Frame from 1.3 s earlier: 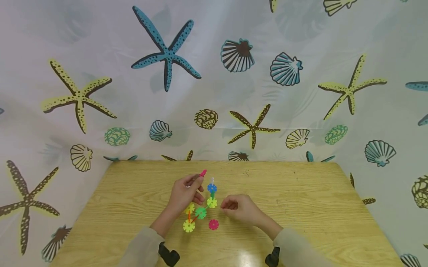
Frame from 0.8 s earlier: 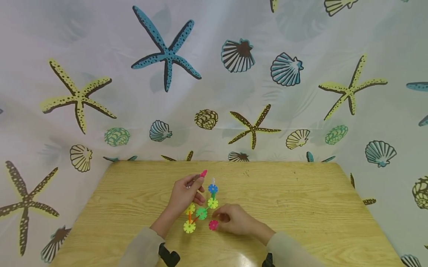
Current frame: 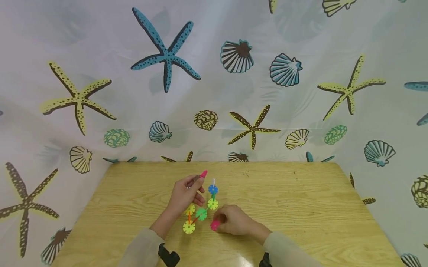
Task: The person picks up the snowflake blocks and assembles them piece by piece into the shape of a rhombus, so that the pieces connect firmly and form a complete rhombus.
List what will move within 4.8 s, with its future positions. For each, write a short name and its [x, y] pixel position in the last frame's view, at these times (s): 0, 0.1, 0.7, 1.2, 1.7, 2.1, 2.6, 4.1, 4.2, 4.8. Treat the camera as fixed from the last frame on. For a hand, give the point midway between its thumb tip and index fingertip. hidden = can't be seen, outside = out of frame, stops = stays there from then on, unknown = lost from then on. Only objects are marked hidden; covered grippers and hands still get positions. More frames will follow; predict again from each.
multicolored snowflake block assembly: [201, 205] [201, 205] [205, 207] [207, 209] [209, 209] [211, 211] [213, 212] [213, 206] stops
pink snowflake block: [215, 225] [217, 224] [227, 201] [232, 175] [227, 174] [224, 174] [223, 175] [218, 169] stops
left hand: [195, 173] [194, 172] [198, 173] [201, 175] [203, 177] [206, 178] [208, 178] [203, 174] stops
right hand: [204, 215] [205, 214] [214, 191] [220, 169] [216, 167] [213, 167] [212, 167] stops

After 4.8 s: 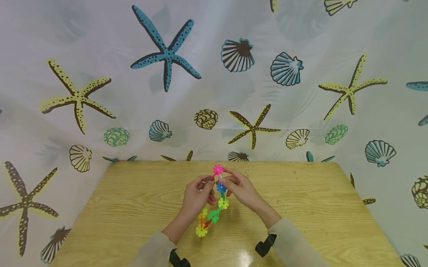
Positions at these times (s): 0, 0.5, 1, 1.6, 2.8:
multicolored snowflake block assembly: [213, 205] [213, 206] [215, 208] [219, 209] [224, 202]
right hand: [210, 169] [210, 168] [210, 168] [210, 169] [219, 175]

